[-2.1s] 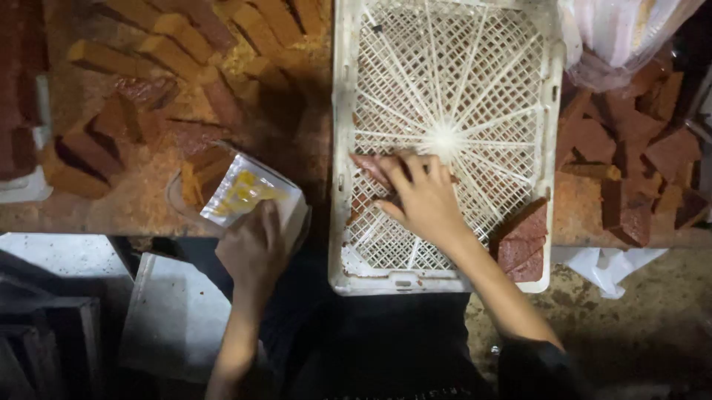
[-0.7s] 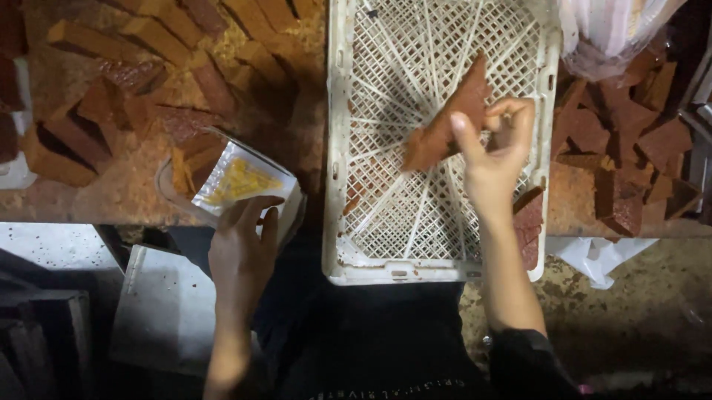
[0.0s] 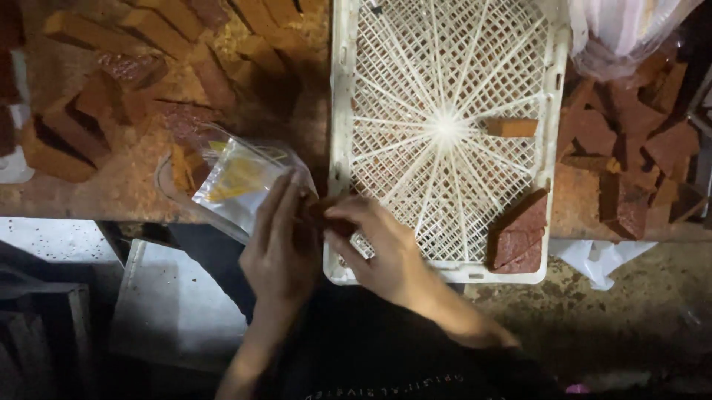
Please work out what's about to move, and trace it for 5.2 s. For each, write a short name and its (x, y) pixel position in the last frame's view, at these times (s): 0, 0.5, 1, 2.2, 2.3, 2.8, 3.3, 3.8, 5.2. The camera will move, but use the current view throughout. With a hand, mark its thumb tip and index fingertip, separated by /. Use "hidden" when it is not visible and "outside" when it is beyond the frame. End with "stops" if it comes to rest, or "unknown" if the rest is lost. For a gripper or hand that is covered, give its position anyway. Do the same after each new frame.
brown cake wedge: (328, 214) (418, 189) hidden hidden hidden hidden hidden hidden hidden
brown cake wedge: (512, 128) (512, 128) hidden (446, 158) (438, 145) (421, 154) (436, 156) (551, 197) (391, 222)
clear wrapper with yellow print: (267, 167) (400, 172) hidden hidden hidden hidden hidden hidden hidden
clear wrapper with yellow print: hidden hidden hidden hidden hidden hidden hidden (249, 180) (383, 235)
left hand: (306, 201)/(303, 176) (333, 241)/(333, 227) (271, 190)/(262, 210) (253, 218)/(245, 200) (255, 232)/(253, 222) (270, 200)/(255, 182) (269, 197)/(251, 181) (249, 180)/(254, 183) (379, 284)/(391, 266)
right hand: (321, 237)/(325, 213) (437, 187)/(421, 140) (475, 171)/(488, 143) (458, 172)/(483, 151) (451, 160)/(473, 138) (434, 166)/(451, 151) (445, 172)/(467, 156) (555, 218)/(581, 218) (426, 221)/(383, 191)

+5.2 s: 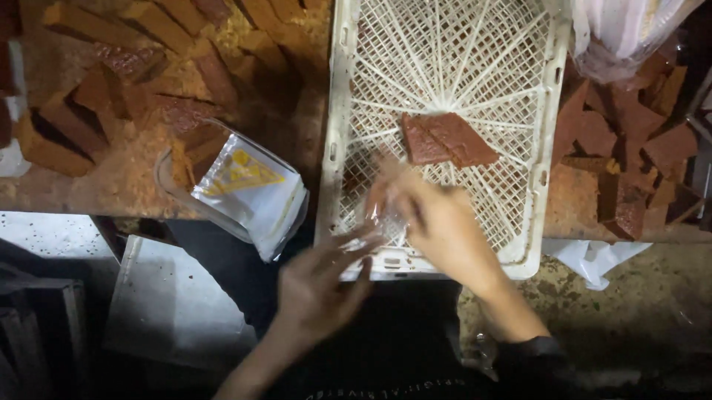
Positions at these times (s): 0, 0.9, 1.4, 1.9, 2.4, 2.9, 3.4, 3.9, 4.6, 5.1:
brown cake wedge: (423, 143) (418, 132) (319, 210) (376, 203) hidden hidden hidden hidden hidden hidden
brown cake wedge: (448, 133) (448, 133) (448, 133) (448, 133) (435, 137) (485, 148) (337, 187) hidden hidden hidden
brown cake wedge: (476, 150) (476, 150) (476, 150) (476, 150) (476, 150) (476, 150) (476, 150) (476, 150) (479, 136) (348, 205)
clear wrapper with yellow print: hidden (247, 176) (241, 175) (366, 207) hidden hidden hidden hidden hidden hidden
clear wrapper with yellow print: hidden hidden hidden hidden (243, 177) (242, 175) (328, 182) hidden hidden hidden
clear wrapper with yellow print: hidden hidden hidden hidden hidden hidden hidden hidden (246, 173) (265, 156)
left hand: (369, 262)/(381, 243) (278, 189)/(259, 226) (265, 207)/(277, 182) (347, 259)/(352, 242) (274, 192)/(257, 211) (264, 205)/(276, 184) (344, 243)/(360, 220) (285, 210)/(276, 206) (267, 204)/(270, 195) (304, 202)/(316, 175)
right hand: (419, 203)/(378, 170) (418, 162)/(427, 145) (316, 231)/(333, 199) (382, 192)/(367, 175) (424, 151)/(448, 122) (496, 156)/(512, 139) (361, 225)/(368, 205) unknown

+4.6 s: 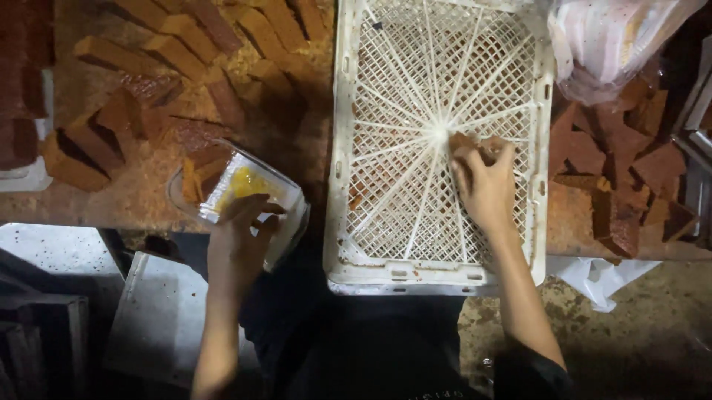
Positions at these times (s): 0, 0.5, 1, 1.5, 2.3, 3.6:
white plastic lattice tray: (442, 133) (442, 133) (442, 133) (442, 133) (438, 132) (430, 117)
brown cake wedge: (473, 149) (351, 215) (373, 182) hidden hidden hidden
clear wrapper with yellow print: (251, 189) (272, 167) (367, 194) hidden hidden hidden
left hand: (272, 218)/(275, 210) (309, 211)/(320, 184) (372, 264)/(388, 248) (358, 255)/(357, 233) (344, 273)/(326, 271) (20, 171)/(25, 167)
right hand: (457, 160)/(465, 150) (353, 243)/(388, 210) (386, 208)/(392, 193) (426, 172)/(467, 107) (535, 216)/(537, 218) (426, 157)/(438, 137)

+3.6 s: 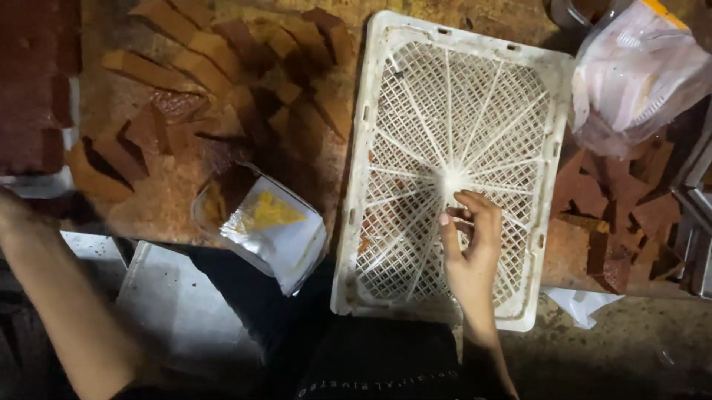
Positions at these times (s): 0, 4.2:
white tray with sliced brown cake slab: (33, 94) (304, 195)
right hand: (446, 216)/(458, 198) (491, 150)/(477, 141)

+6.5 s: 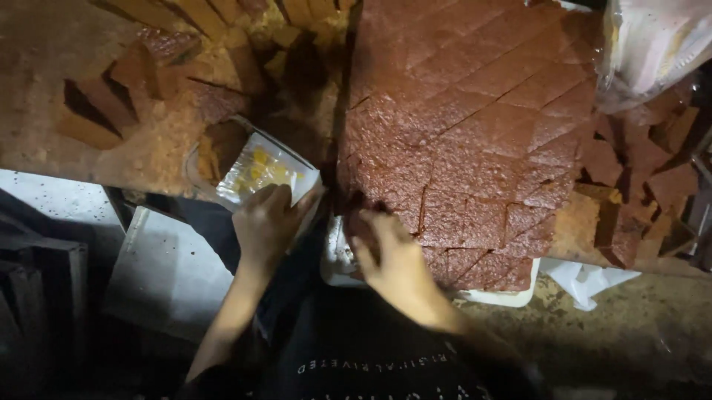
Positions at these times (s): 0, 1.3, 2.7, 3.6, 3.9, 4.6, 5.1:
brown cake wedge: (360, 226) (418, 181) hidden hidden hidden hidden hidden
brown cake wedge: hidden (395, 212) (395, 194) hidden hidden hidden hidden
brown cake wedge: hidden hidden hidden hidden (358, 175) (442, 149) (330, 210)
brown cake wedge: hidden hidden hidden hidden hidden (420, 126) (429, 146)
clear wrapper with yellow print: hidden hidden (264, 173) (456, 38) hidden hidden hidden
clear wrapper with yellow print: hidden hidden hidden hidden (263, 174) (261, 172) (279, 148)
left hand: (314, 189)/(283, 211) (286, 184)/(287, 172) (291, 189)/(283, 191) (325, 213)/(326, 197) (304, 191)/(279, 216) (279, 200)/(300, 179) (308, 193)/(322, 157)
right hand: (360, 246)/(362, 216) (429, 192)/(443, 173) (382, 206)/(404, 188) (449, 136)/(504, 67) (339, 233)/(334, 198) (478, 142)/(479, 124) (337, 237)/(338, 218)

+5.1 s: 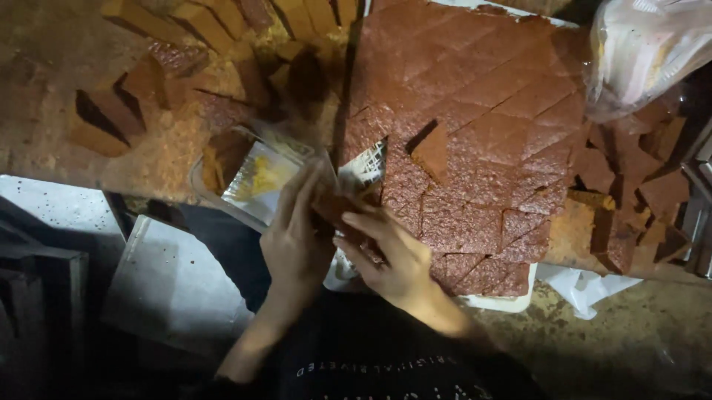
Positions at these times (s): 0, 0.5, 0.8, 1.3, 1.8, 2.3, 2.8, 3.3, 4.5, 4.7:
brown cake wedge: (431, 151) (431, 151) (431, 151) (431, 151) (431, 151) (431, 151) (433, 143) (373, 183) hidden hidden
brown cake wedge: (362, 207) (362, 207) (352, 205) (361, 189) (348, 201) (365, 211) hidden hidden hidden hidden
brown cake wedge: hidden hidden hidden hidden hidden hidden (371, 125) (371, 125) (376, 118) (395, 110)
clear wrapper with yellow print: (291, 150) (458, 65) hidden hidden hidden hidden hidden hidden hidden hidden
clear wrapper with yellow print: hidden hidden (272, 176) (271, 175) (308, 134) (368, 226) hidden hidden hidden hidden
left hand: (317, 194)/(333, 159) (336, 217)/(336, 200) (318, 197)/(299, 207) (293, 203)/(304, 190) (324, 209)/(333, 185) (394, 284)/(410, 261) (317, 190)/(287, 216) (294, 207)/(299, 192) (300, 204)/(294, 210) (294, 215)/(290, 197)
right hand: (345, 237)/(347, 218) (460, 137)/(512, 94) (375, 236)/(346, 199) (369, 211)/(372, 172) (351, 215)/(344, 184) (392, 218)/(383, 197) (429, 153)/(460, 140) (382, 196)/(389, 168) (369, 140)/(380, 125) (404, 105)/(415, 82)

